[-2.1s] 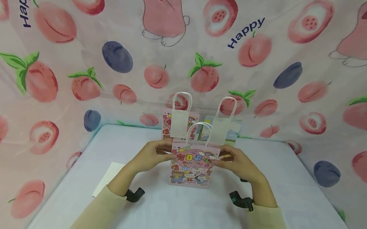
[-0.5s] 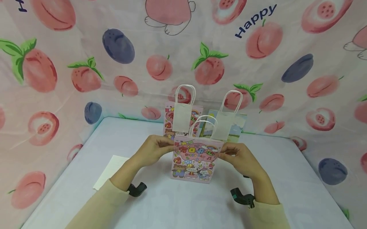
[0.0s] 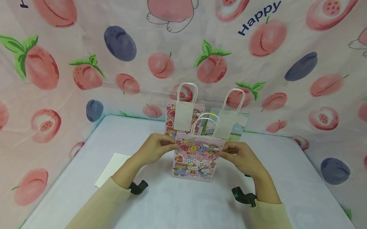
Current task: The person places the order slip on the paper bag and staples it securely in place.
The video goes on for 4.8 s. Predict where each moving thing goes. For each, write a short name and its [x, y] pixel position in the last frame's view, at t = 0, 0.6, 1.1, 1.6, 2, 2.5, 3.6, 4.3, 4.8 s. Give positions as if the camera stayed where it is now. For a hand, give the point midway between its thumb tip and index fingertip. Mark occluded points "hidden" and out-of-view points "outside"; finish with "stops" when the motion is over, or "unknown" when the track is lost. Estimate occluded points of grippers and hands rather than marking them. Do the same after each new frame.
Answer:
white order slip: [112, 170] [112, 170] [112, 170] [112, 170] [112, 170] [112, 170] [117, 180] [135, 177] [159, 168]
left hand: [180, 147] [180, 147] [175, 141] [166, 141] [137, 155] [123, 162] [121, 165] [133, 164] [150, 153]

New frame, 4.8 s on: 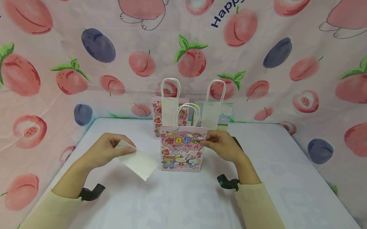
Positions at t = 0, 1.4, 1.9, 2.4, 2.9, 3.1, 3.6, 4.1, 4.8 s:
white order slip: [138, 160] [164, 147] [170, 144] [174, 142] [173, 142] [170, 143] stops
left hand: [136, 150] [157, 149] [164, 148] [170, 137] [177, 141] [177, 142] [158, 147] [165, 138] [178, 144]
right hand: [202, 144] [202, 144] [203, 145] [201, 146] [198, 142] [194, 138] stops

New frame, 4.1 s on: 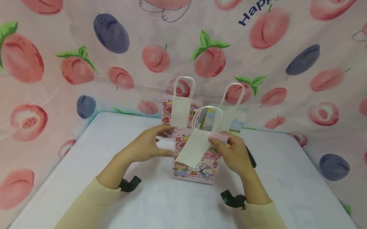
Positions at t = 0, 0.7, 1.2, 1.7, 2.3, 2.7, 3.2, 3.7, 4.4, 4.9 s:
black stapler: [251, 157] [251, 157] [251, 157] [251, 157] [251, 157] [251, 157] [251, 157] [251, 157] [243, 158] [242, 158]
left hand: [176, 141] [189, 148] [190, 150] [190, 148] [187, 146] stops
right hand: [211, 141] [210, 141] [207, 141] [208, 142] [209, 141] [236, 131] [246, 135] [248, 145] [247, 150] [245, 150]

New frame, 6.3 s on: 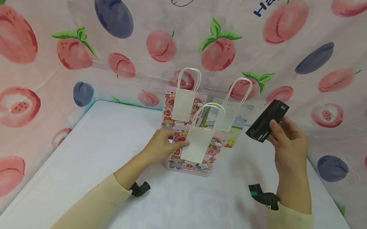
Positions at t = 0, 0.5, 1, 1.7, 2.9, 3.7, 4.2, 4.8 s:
pink cartoon paper bag: [196, 151] [196, 151] [195, 152] [195, 152] [199, 155] [200, 161] stops
white order slip: [197, 145] [197, 145] [197, 146] [197, 147] [199, 150] [201, 156] stops
black stapler: [267, 121] [260, 124] [249, 138] [230, 142] [224, 136] [219, 136] [218, 134] [221, 136]
left hand: [189, 142] [189, 142] [189, 144] [190, 144] [194, 145] [196, 148] [196, 148] [199, 143]
right hand: [274, 116] [262, 121] [251, 133] [232, 140] [225, 136] [218, 133] stops

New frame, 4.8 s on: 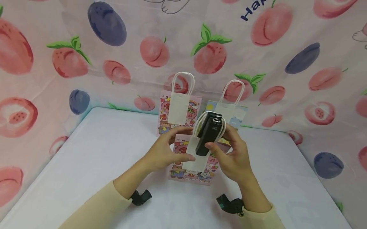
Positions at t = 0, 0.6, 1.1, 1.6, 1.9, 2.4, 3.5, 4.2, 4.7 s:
left hand: [194, 144] [202, 146] [199, 144] stops
right hand: [210, 134] [211, 133] [201, 144] [201, 144] [201, 143] [201, 142] [201, 142] [202, 144] [199, 141]

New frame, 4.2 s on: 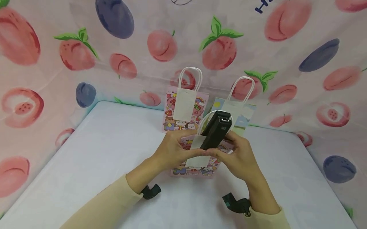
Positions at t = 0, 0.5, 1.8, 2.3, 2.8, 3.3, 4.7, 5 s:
pink cartoon paper bag: [197, 157] [196, 156] [196, 154] [195, 154] [196, 155] [195, 155] [195, 150] [187, 147]
white order slip: [198, 153] [198, 153] [198, 150] [198, 150] [199, 151] [198, 151] [196, 145] [188, 142]
black stapler: [216, 130] [214, 128] [217, 129] [220, 131] [221, 132] [221, 133] [261, 125] [274, 124]
left hand: [206, 144] [205, 142] [202, 139] [203, 139] [204, 141] [204, 140] [197, 135] [188, 133]
right hand: [209, 142] [206, 139] [209, 138] [211, 142] [212, 142] [214, 144] [255, 126] [269, 125]

